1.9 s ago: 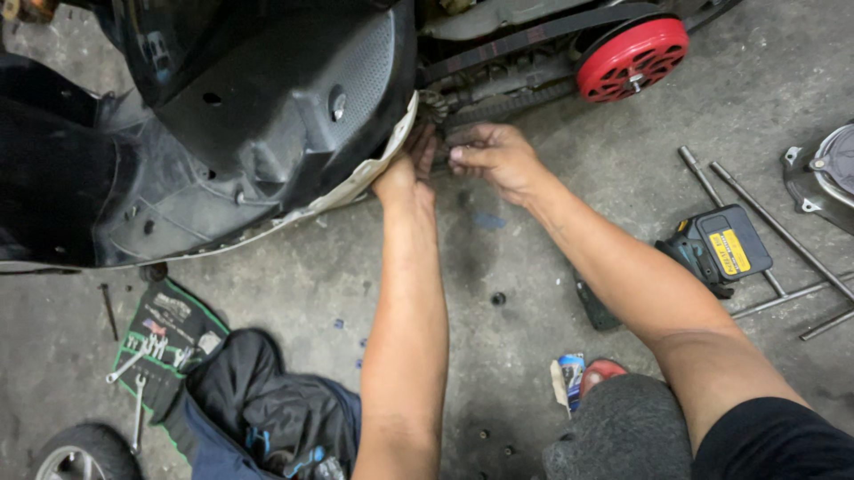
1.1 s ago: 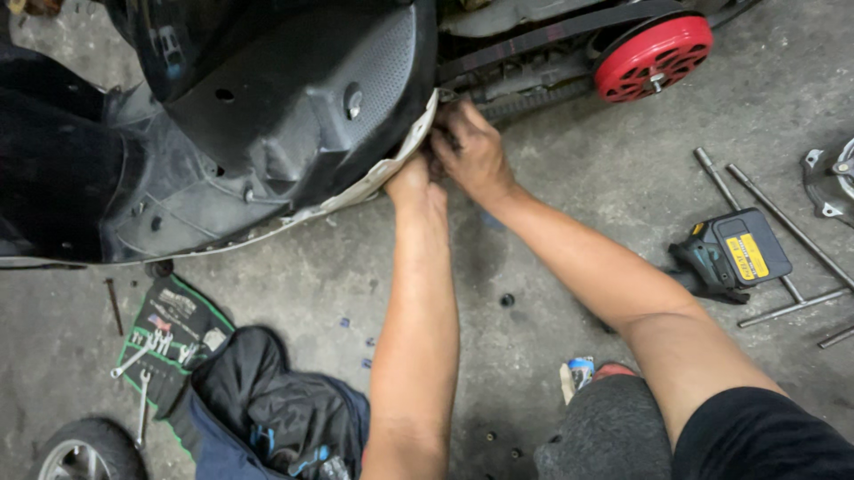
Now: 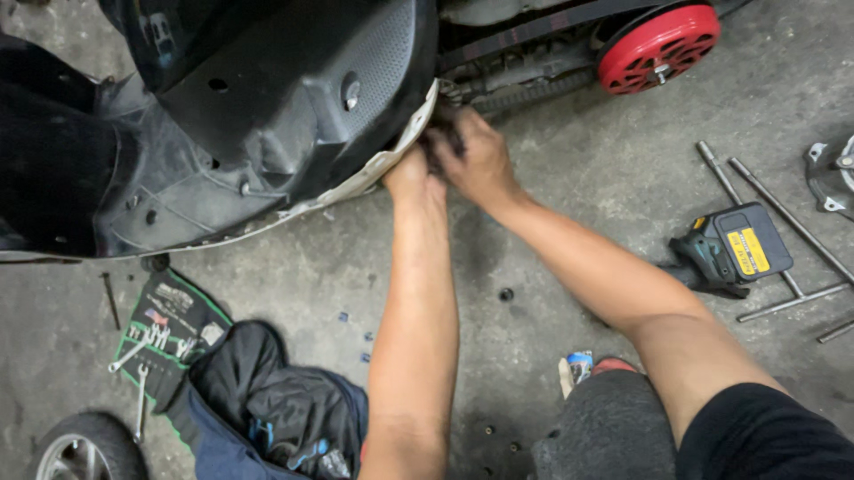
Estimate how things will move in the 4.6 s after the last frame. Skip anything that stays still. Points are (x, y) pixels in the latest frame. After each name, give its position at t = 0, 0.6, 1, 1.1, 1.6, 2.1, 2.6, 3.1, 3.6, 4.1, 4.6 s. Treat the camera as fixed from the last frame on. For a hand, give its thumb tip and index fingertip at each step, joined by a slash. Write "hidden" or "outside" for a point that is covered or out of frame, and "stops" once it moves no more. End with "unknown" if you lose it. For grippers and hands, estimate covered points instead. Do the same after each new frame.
small metal nut: hidden (488, 138) (473, 142) (470, 141) hidden hidden hidden hidden hidden hidden hidden
right hand: (443, 133)/(450, 120) (489, 148)/(479, 125) (469, 156)/(476, 130) (466, 155)/(471, 128) (434, 134)/(447, 108) (426, 127)/(433, 112) (426, 135)/(428, 115) (433, 122)/(437, 111) (421, 132)/(430, 112) stops

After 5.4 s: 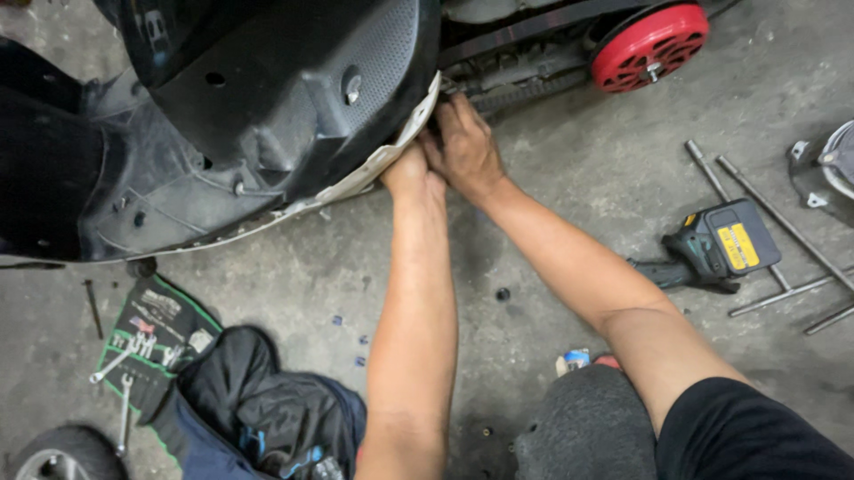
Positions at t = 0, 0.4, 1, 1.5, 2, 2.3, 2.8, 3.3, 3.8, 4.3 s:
left hand: (400, 103)/(392, 96) (401, 96)/(396, 90) (402, 82)/(399, 76) (401, 79)/(400, 73) (401, 79)/(400, 72) (401, 80)/(402, 73) (400, 81)/(402, 74) (400, 81)/(404, 74) (417, 79)/(411, 79) (516, 167)/(511, 170)
right hand: (421, 125)/(434, 108) (419, 119)/(426, 92) (412, 102)/(425, 83) (415, 97)/(426, 76) (418, 98)/(429, 81) (419, 97)/(430, 80) (416, 93)/(436, 84) (418, 89)/(430, 76) (617, 254)/(618, 234) (642, 281)/(626, 246)

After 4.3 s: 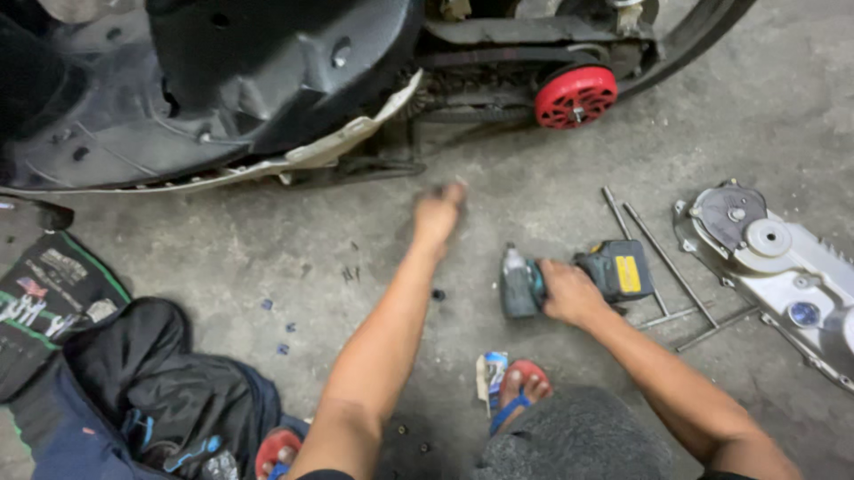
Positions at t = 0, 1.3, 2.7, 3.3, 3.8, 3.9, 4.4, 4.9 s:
cordless impact wrench: (571, 283) (530, 302) (522, 279) (530, 259) (521, 251) (516, 256) (483, 248) (434, 189)
black impact socket: (438, 295) (484, 220) (490, 212) (508, 193) (504, 185) (499, 190) (459, 182) (385, 132)
left hand: (458, 180)/(454, 185) (474, 206)/(491, 206) (482, 200)/(497, 205) (503, 170)/(522, 183) (500, 161)/(507, 181) (495, 165)/(501, 185) (445, 154)/(453, 171) (374, 139)/(365, 102)
right hand: (549, 297)/(540, 266) (505, 302)/(508, 277) (495, 283)/(498, 264) (503, 264)/(505, 251) (495, 258)/(507, 242) (490, 263)/(497, 246) (469, 255)/(471, 235) (423, 212)/(425, 170)

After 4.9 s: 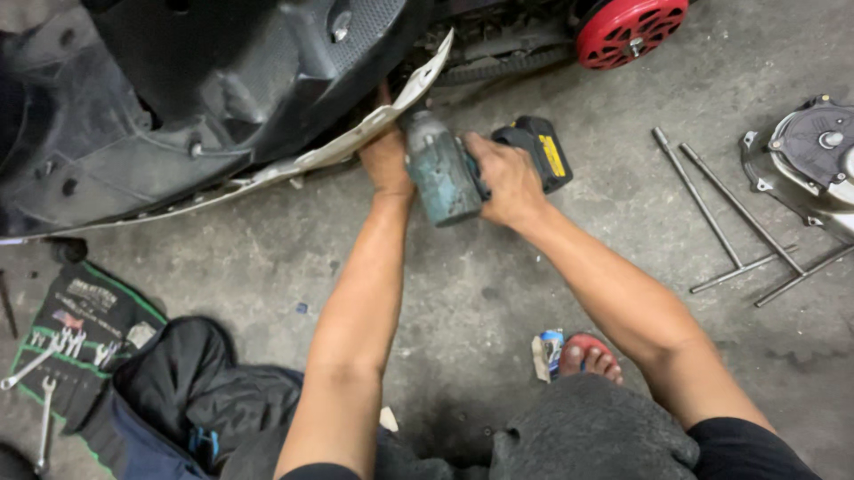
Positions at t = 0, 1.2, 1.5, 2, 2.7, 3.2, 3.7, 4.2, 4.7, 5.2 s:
cordless impact wrench: (480, 165) (480, 150) (485, 144) (480, 150) (480, 147) (484, 144) (499, 162) (568, 259) (568, 275) (566, 280)
black impact socket: (416, 105) hidden hidden hidden hidden hidden (414, 113) (500, 215) (496, 253) (496, 260)
left hand: (392, 110)/(377, 66) (384, 116)/(371, 78) (382, 116)/(370, 76) (384, 95)/(355, 96) (384, 86)/(345, 86) (384, 93)/(356, 89) (385, 107)/(349, 95) (400, 95)/(379, 88) (408, 88)/(390, 87) (406, 91)/(379, 87)
right hand: (465, 190)/(463, 140) (468, 174)/(464, 132) (473, 166)/(461, 118) (469, 174)/(464, 132) (470, 170)/(462, 126) (464, 169)/(463, 126) (490, 190)/(473, 138) (553, 281)/(534, 231) (553, 302)/(529, 261) (548, 304)/(526, 268)

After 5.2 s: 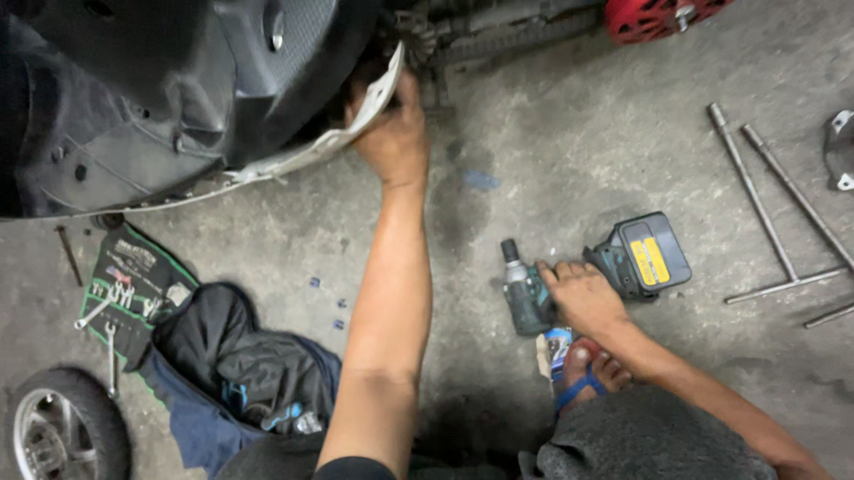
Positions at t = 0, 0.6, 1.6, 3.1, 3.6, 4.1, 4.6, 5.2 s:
cordless impact wrench: (584, 277) (563, 238) (486, 189) (476, 143) (478, 140) (521, 225) (597, 286) (577, 282)
black impact socket: (510, 249) (487, 184) (418, 130) hidden hidden (450, 137) (548, 76) (573, 80)
left hand: (401, 69)/(371, 65) (415, 109)/(395, 90) (390, 119)/(428, 119) (419, 112)/(403, 80) (417, 110)/(399, 73) (435, 147)/(437, 140) (382, 66)/(376, 60) (387, 81)/(380, 84)
right hand: (562, 301)/(542, 261) (547, 264)/(547, 225) (473, 206)/(470, 165) (457, 180)/(455, 113) (459, 179)/(443, 89) (510, 264)/(492, 179) (561, 295)/(542, 255) (563, 116)/(562, 100)

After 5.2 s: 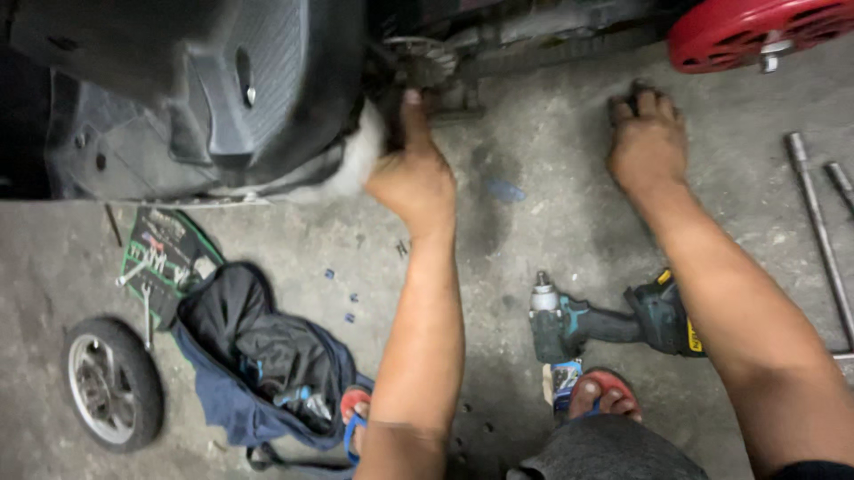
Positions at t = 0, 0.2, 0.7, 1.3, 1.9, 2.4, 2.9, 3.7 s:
black impact socket: (632, 99) (631, 104) (626, 118) (570, 269) (449, 271) (364, 271) (303, 281) (379, 297)
left hand: (408, 96)/(401, 96) (413, 100)/(398, 90) (465, 172)/(449, 135) (459, 181)/(429, 119) (438, 263)/(432, 229) (377, 237)/(383, 250) (341, 239)/(354, 254) (431, 257)/(436, 251)
right hand: (615, 125)/(616, 106) (619, 132)/(617, 109) (614, 143)/(615, 122) (614, 264)/(601, 224) (590, 245)/(607, 226) (419, 227)/(428, 204) (360, 232)/(362, 211) (458, 228)/(472, 211)

